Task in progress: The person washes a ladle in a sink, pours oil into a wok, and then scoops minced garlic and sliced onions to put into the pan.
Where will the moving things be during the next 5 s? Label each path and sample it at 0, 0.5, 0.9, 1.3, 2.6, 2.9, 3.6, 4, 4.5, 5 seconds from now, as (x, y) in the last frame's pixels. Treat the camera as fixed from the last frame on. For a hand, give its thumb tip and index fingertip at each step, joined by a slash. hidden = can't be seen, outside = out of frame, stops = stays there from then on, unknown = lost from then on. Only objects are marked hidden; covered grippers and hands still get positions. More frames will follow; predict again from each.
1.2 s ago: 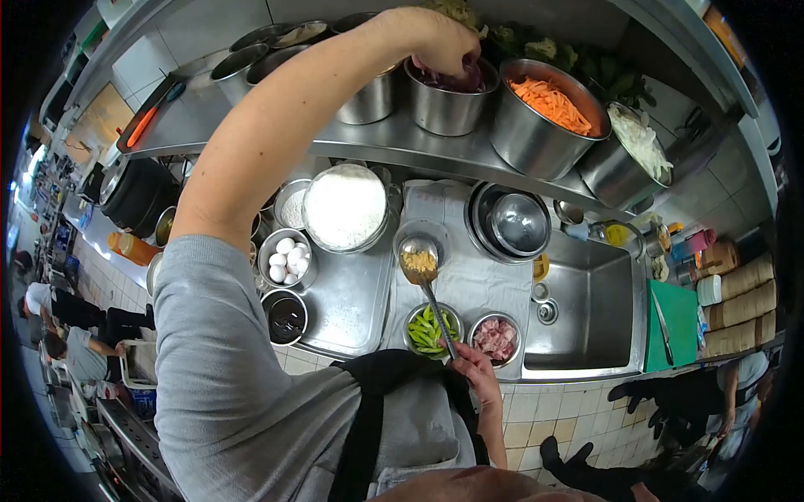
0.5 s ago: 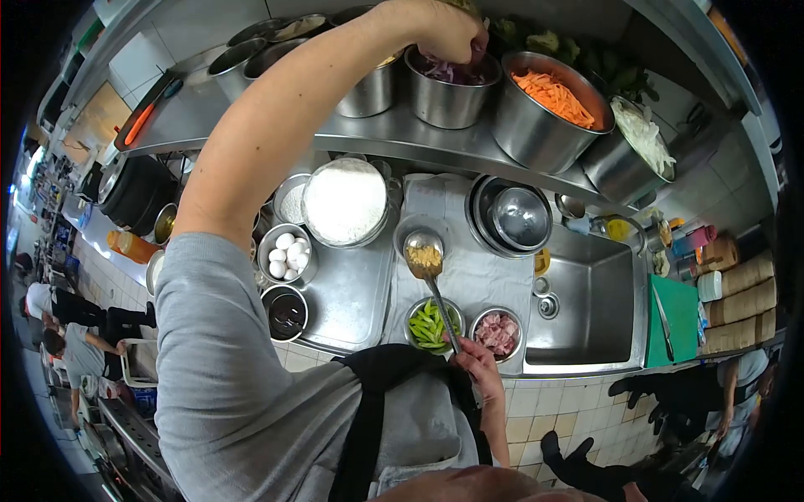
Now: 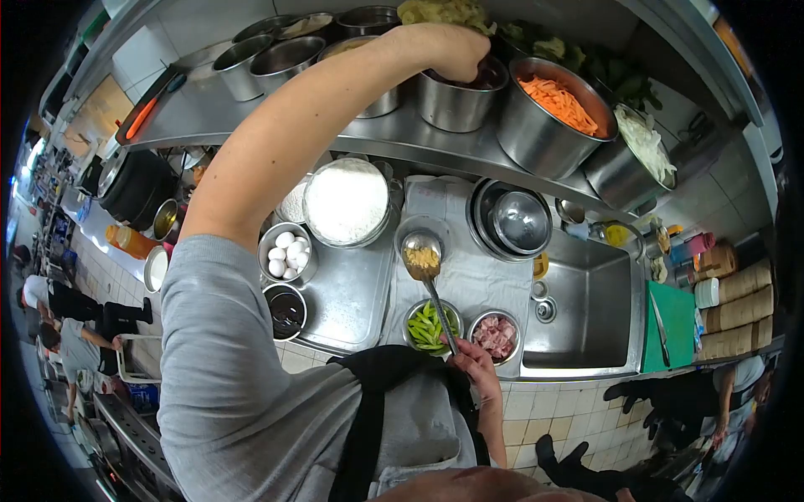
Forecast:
long steel ladle: (432, 292) (431, 293) (430, 292) (432, 294) (410, 309) (361, 360) outside outside (187, 494) (160, 493)
handful of sliced red onion: hidden (464, 48) hidden hidden (308, 270) (301, 444) outside outside outside outside
scoop of minced garlic: (422, 257) (422, 258) (420, 258) (423, 260) (383, 274) (312, 350) outside outside outside outside
left hand: (470, 73)/(472, 64) (477, 34)/(483, 41) (465, 75)/(456, 62) (468, 79)/(467, 65) (300, 270)/(317, 272) (289, 447)/(296, 444) outside outside outside outside
right hand: (454, 358)/(448, 339) (453, 358)/(446, 340) (452, 357)/(446, 339) (455, 358)/(449, 340) (461, 368)/(446, 350) (432, 378)/(411, 368) outside outside (190, 488)/(194, 486) (160, 486)/(165, 487)

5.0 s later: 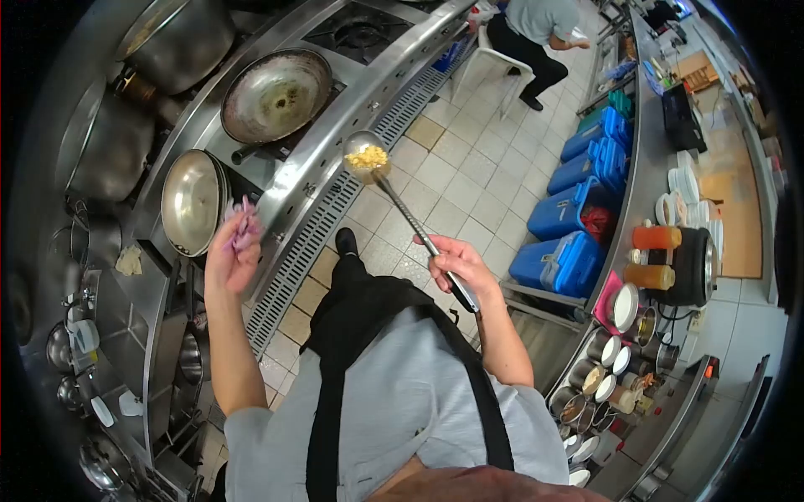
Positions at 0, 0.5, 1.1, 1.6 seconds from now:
long steel ladle: (401, 206) (364, 123) (343, 93) (323, 77)
handful of sliced red onion: (244, 223) (252, 100) (278, 106) (264, 85)
scoop of minced garlic: (367, 158) (343, 85) (320, 64) (285, 65)
left hand: (238, 215)/(248, 210) (255, 91)/(255, 98) (269, 88)/(276, 77) (300, 135)/(306, 135)
right hand: (436, 260)/(419, 242) (382, 167)/(383, 161) (360, 125)/(363, 121) (356, 88)/(348, 89)

